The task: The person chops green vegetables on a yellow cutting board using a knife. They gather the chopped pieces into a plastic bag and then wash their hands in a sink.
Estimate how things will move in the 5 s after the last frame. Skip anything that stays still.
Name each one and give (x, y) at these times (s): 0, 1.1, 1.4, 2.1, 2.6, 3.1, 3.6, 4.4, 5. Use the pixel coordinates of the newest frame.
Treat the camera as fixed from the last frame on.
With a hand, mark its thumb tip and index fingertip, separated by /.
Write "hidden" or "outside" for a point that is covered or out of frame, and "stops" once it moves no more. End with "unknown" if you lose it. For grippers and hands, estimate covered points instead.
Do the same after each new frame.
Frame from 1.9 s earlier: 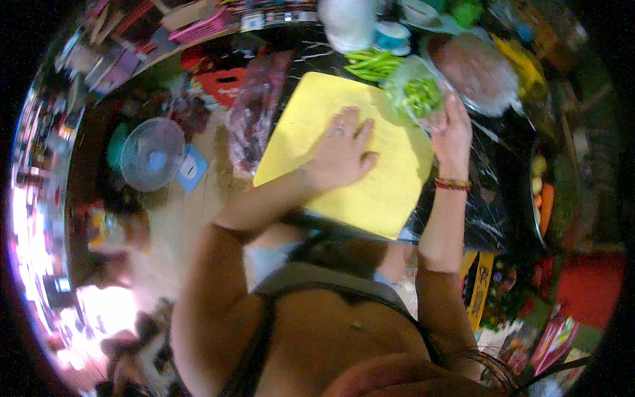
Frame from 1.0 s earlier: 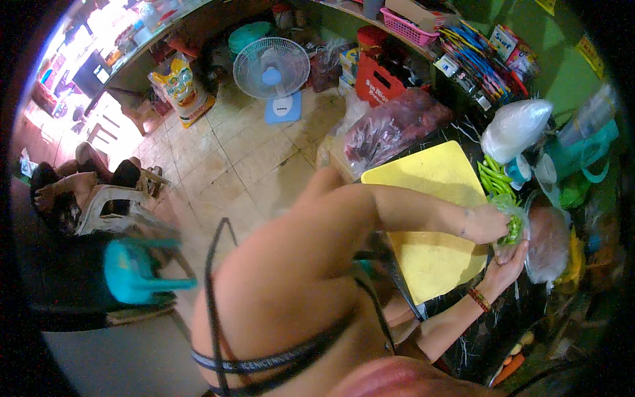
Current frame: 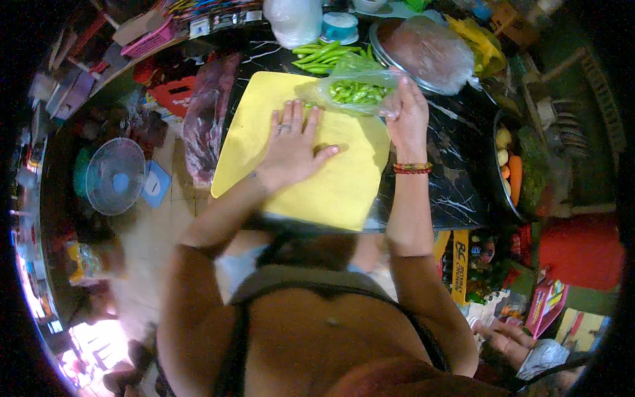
clear plastic bag of chopped green chilies: (357, 88) (354, 91) (364, 91) (360, 100) (354, 100) (375, 105) (378, 128) (465, 115) (458, 115)
left hand: (332, 146)/(313, 107) (304, 160)/(310, 154) (351, 91)/(356, 87) (257, 136)/(245, 105) (268, 142)/(265, 120) (310, 141)/(300, 110) (358, 80)/(347, 80) (272, 152)/(273, 144) (295, 71)/(298, 65)
right hand: (403, 76)/(389, 68) (394, 76)/(379, 71) (395, 76)/(380, 68) (380, 146)/(402, 83) (358, 73)/(359, 73) (405, 23)/(413, 36) (410, 87)/(407, 86) (492, 77)/(488, 76) (395, 146)/(408, 127)

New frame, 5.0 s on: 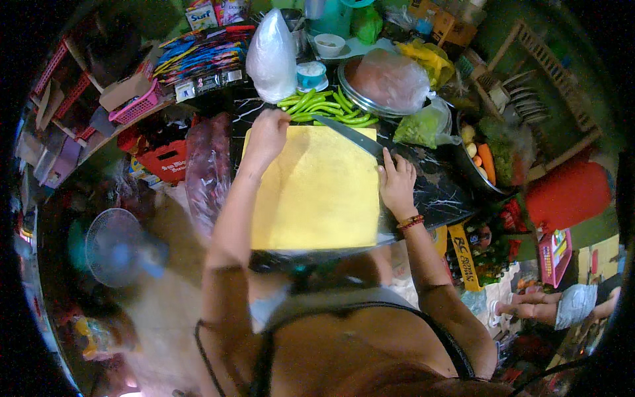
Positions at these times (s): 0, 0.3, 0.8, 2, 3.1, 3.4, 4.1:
kitchen knife with black handle: (361, 141) (356, 152) (352, 159) (350, 204) (359, 213) (358, 211) (356, 217)
long green chili pepper: hidden hidden (313, 95) (318, 200) (322, 201) (324, 201) (279, 207)
left hand: (284, 123)/(285, 118) (296, 103)/(299, 93) (310, 101)/(314, 99) (310, 206)/(313, 199) stops
right hand: (380, 169)/(387, 150) (379, 170)/(393, 151) (375, 172)/(388, 154) (383, 226)/(383, 212) (395, 243)/(397, 226) (400, 243)/(391, 220) (396, 254)/(381, 224)

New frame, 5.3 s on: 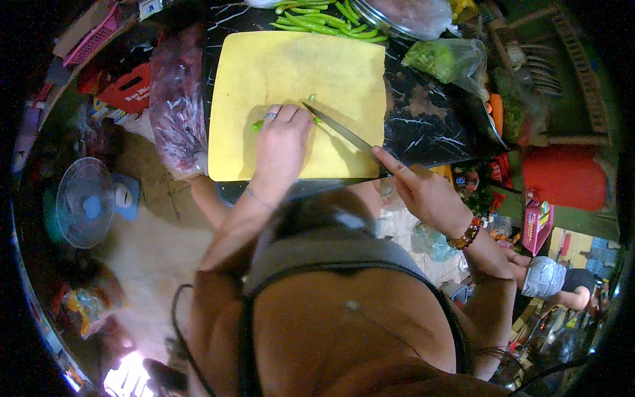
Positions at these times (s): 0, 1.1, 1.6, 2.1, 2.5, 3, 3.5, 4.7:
kitchen knife with black handle: (349, 135) (354, 144) (317, 104) (333, 134) (319, 124) (307, 119) (322, 132) (333, 139)
long green chili pepper: (260, 125) hidden (309, 120) (307, 122) (296, 119) stops
right hand: (393, 187)/(380, 149) (400, 188)/(383, 157) (362, 149)/(340, 114) (370, 181)/(353, 145) (370, 168)/(346, 129) (358, 164)/(333, 129) (379, 181)/(352, 143) (375, 186)/(357, 152)

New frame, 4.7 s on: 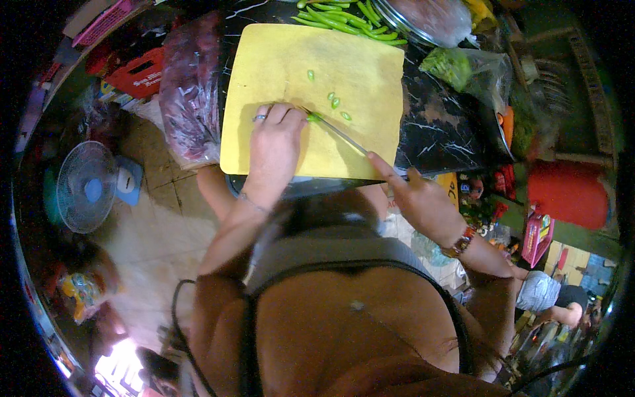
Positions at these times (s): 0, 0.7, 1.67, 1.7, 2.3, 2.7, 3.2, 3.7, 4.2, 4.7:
kitchen knife with black handle: (347, 139) (339, 136) (328, 124) (328, 128) (326, 126) (332, 140) (325, 126) (329, 133) (341, 133) (311, 119)
long green chili pepper: (311, 118) (309, 119) (304, 120) (302, 120) (303, 119) (300, 123) (299, 129) (312, 127) (302, 124) (307, 125)
left hand: (301, 123)/(300, 119) (300, 124)/(302, 118) (294, 126)/(293, 119) (294, 125)/(293, 119) (293, 126)/(293, 121) (293, 126)/(293, 121) (292, 133)/(295, 125) (305, 131)/(302, 125) (290, 129)/(293, 122) (296, 129)/(297, 123)
right hand: (386, 188)/(372, 154) (377, 184)/(362, 148) (375, 176)/(356, 134) (378, 180)/(358, 138) (372, 174)/(358, 133) (385, 189)/(362, 151) (367, 165)/(349, 126) (371, 180)/(353, 142) (385, 185)/(370, 140) (368, 168)/(341, 133)

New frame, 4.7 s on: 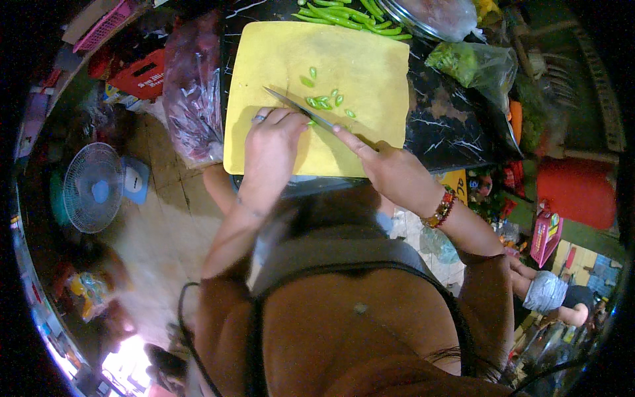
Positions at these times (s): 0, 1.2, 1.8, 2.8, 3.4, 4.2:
kitchen knife with black handle: (315, 117) (326, 123) (319, 120) (334, 124) (325, 110) (327, 116)
long green chili pepper: (311, 123) (302, 130) (300, 135) (311, 123) (312, 124) hidden
left hand: (300, 127)/(300, 121) (295, 135)/(292, 128) (292, 140)/(291, 133) (302, 130)/(300, 127) stops
right hand: (373, 165)/(345, 131) (380, 172)/(357, 134) (366, 162)/(344, 126) (385, 175)/(363, 137) (368, 152)/(347, 115) (372, 159)/(352, 122)

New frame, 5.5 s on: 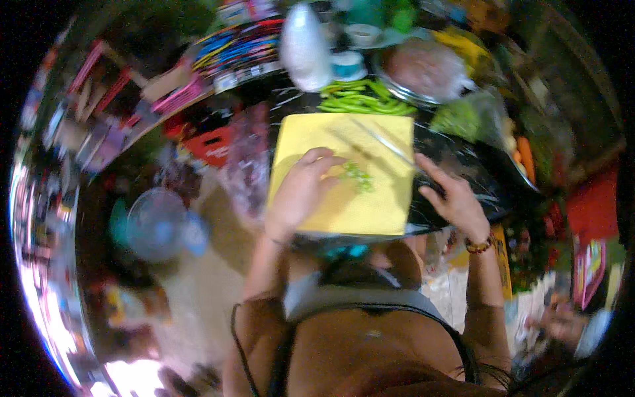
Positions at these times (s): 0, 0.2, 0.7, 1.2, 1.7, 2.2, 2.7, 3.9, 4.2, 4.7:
left hand: (335, 180)/(339, 162) (274, 218)/(275, 181) outside/(169, 379) (236, 232)/(231, 222) (293, 189)/(282, 158) (265, 177)/(259, 168) (315, 137)/(314, 128) (455, 301)/(466, 301) (443, 292)/(446, 286) (489, 306)/(489, 299)
right hand: (425, 193)/(420, 158) (427, 179)/(422, 153) (418, 109)/(411, 123) (405, 212)/(412, 211) (442, 194)/(451, 182) (407, 193)/(424, 178) (411, 201)/(425, 188) (380, 382)/(376, 379) (359, 384)/(361, 384) outside

